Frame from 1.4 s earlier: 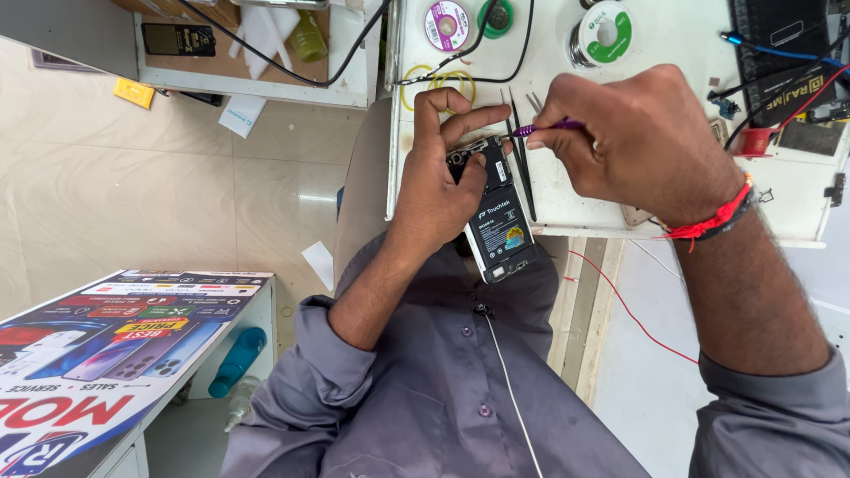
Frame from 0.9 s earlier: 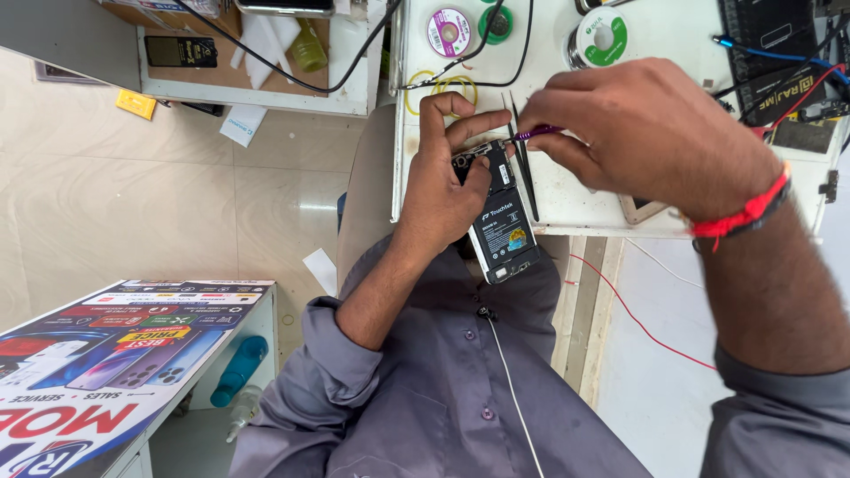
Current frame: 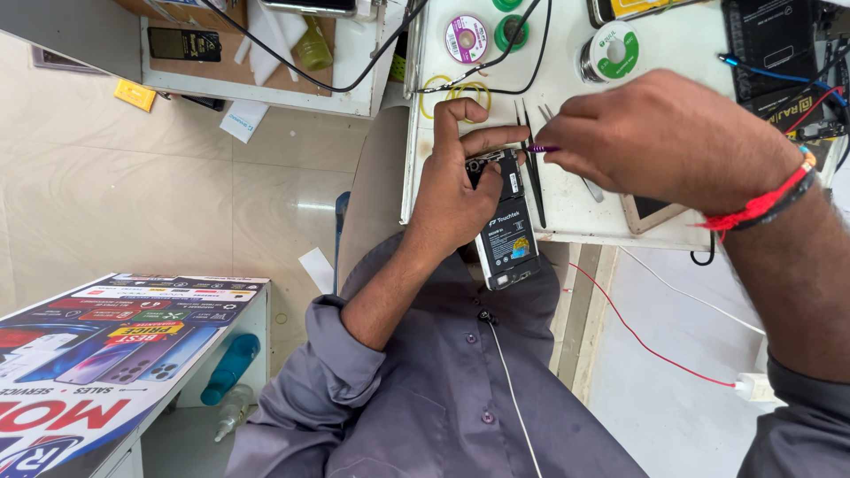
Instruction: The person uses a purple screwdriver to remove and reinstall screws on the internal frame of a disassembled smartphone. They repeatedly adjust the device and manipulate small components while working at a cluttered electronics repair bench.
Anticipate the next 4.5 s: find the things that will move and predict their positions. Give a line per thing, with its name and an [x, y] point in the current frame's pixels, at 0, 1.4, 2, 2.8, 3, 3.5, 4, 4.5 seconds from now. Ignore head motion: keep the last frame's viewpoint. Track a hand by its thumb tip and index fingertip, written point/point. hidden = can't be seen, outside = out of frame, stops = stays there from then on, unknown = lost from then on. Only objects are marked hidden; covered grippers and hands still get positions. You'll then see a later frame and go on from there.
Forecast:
disassembled smartphone: [502, 219] [507, 220] [510, 218] [513, 216] [509, 217] [513, 218] [557, 250] [604, 287]
purple screwdriver: [547, 149] [574, 135] [579, 144] [561, 56] [550, 32] outside stops
left hand: [492, 167]/[482, 121] [491, 170]/[484, 125] [496, 166]/[488, 124] [497, 166]/[487, 122] [497, 170]/[488, 120] [504, 173]/[495, 125] [556, 224]/[536, 182] [623, 267]/[610, 213]
right hand: [566, 171]/[563, 143] [536, 144]/[569, 124] [565, 161]/[546, 145] [521, 118]/[548, 134] [523, 121]/[543, 150] [563, 175]/[571, 175] [587, 266]/[601, 240] [620, 297]/[609, 276]

